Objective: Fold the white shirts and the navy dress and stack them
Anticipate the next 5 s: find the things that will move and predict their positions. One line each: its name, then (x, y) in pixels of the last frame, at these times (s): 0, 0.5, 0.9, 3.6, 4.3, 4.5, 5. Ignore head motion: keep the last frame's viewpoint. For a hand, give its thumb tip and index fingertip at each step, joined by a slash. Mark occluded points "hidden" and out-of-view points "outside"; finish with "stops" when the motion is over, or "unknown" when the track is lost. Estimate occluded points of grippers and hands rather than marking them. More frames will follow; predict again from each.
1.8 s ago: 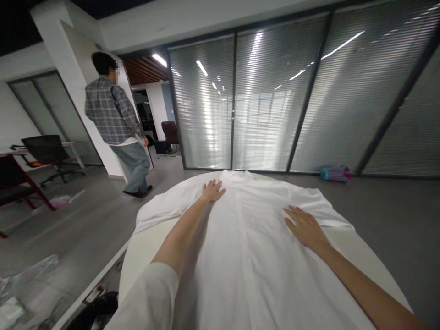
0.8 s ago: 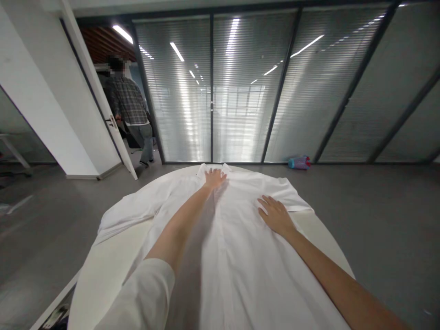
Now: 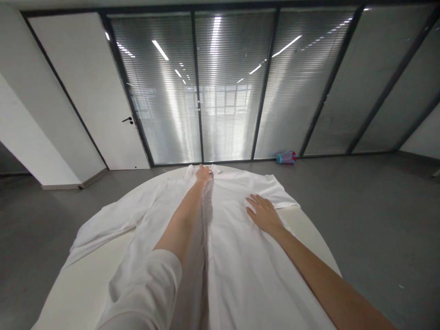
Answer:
white button-up shirt: (211, 228) (208, 228) (210, 230) (210, 237) (208, 237) (208, 237) (205, 242)
left hand: (211, 172)/(208, 169) (205, 174)/(205, 166) (183, 178)/(180, 177) (126, 206)/(125, 202) (179, 208)/(176, 196) (176, 214)/(177, 201) (151, 324)/(174, 283)
right hand: (249, 208)/(246, 199) (245, 202)/(242, 199) (212, 184)/(212, 178) (271, 190)/(278, 183) (216, 201)/(220, 191) (220, 203)/(222, 193) (228, 248)/(223, 225)

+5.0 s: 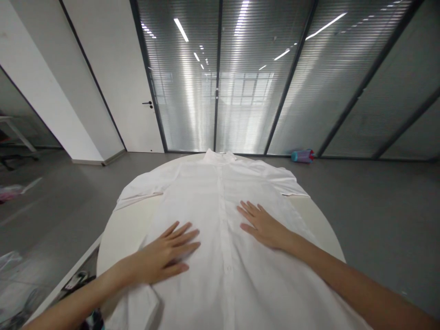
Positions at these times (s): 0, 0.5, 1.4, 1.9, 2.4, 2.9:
left hand: (183, 264)/(199, 240) (139, 283)/(154, 260) (190, 201)/(190, 192) (202, 222)/(201, 203) (218, 189)/(216, 179) (235, 225)/(237, 209)
right hand: (243, 223)/(238, 206) (306, 298)/(293, 259) (274, 256)/(268, 233) (243, 186)/(245, 178) (260, 240)/(254, 218) (271, 251)/(264, 224)

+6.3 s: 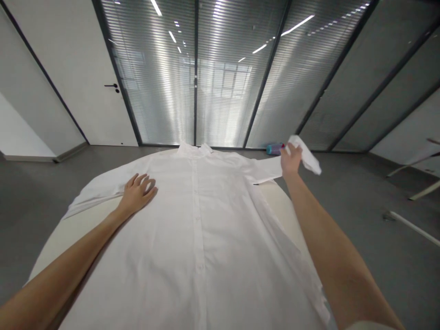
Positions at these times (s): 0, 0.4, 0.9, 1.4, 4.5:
left hand: (154, 188)/(154, 181) (153, 188)/(152, 177) (170, 183)/(163, 174) (176, 185)/(169, 181) (176, 223)/(183, 210)
right hand: (273, 143)/(277, 138) (212, 194)/(208, 192) (222, 188)/(217, 187) (251, 181)/(246, 178) (230, 186)/(235, 190)

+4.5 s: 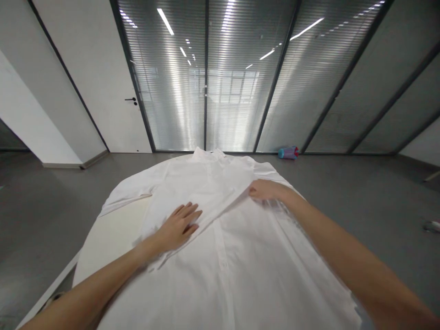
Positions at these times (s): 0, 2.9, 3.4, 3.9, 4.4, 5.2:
left hand: (197, 223)/(202, 211) (102, 213)/(100, 218) (79, 210)/(80, 215) unknown
right hand: (246, 189)/(251, 193) (238, 180)/(240, 173) (238, 180)/(240, 173) (239, 180)/(240, 173) (239, 180)/(239, 174) (236, 182)/(236, 180)

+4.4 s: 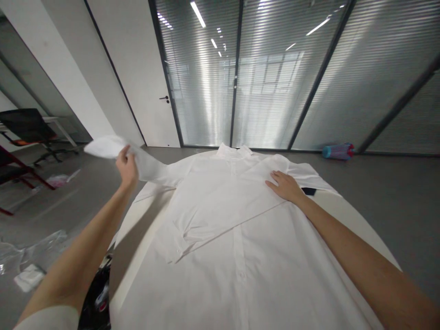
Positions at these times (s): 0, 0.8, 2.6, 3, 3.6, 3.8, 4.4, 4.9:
right hand: (267, 182)/(268, 176) (263, 185)/(264, 182) (336, 274)/(306, 251) (348, 280)/(314, 254) (347, 280)/(313, 259) (345, 256)/(321, 252) (227, 202)/(239, 190) (287, 253)/(294, 228)

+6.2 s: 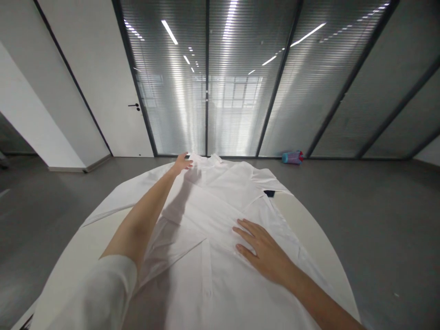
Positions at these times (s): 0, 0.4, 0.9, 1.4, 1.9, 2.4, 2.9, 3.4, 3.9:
left hand: (196, 161)/(190, 154) (200, 156)/(199, 156) (197, 174)/(197, 173) (219, 177)/(219, 174) (219, 177)/(220, 171) (217, 181)/(215, 179) (218, 181)/(221, 175) (214, 188)/(216, 184) (162, 210)/(163, 195)
right hand: (237, 246)/(232, 230) (238, 245)/(232, 230) (238, 245)/(232, 230) (239, 245)/(233, 230) (239, 245)/(233, 230) (238, 244)/(232, 230) (238, 244)/(233, 230) (238, 244)/(233, 230) (239, 256)/(236, 228)

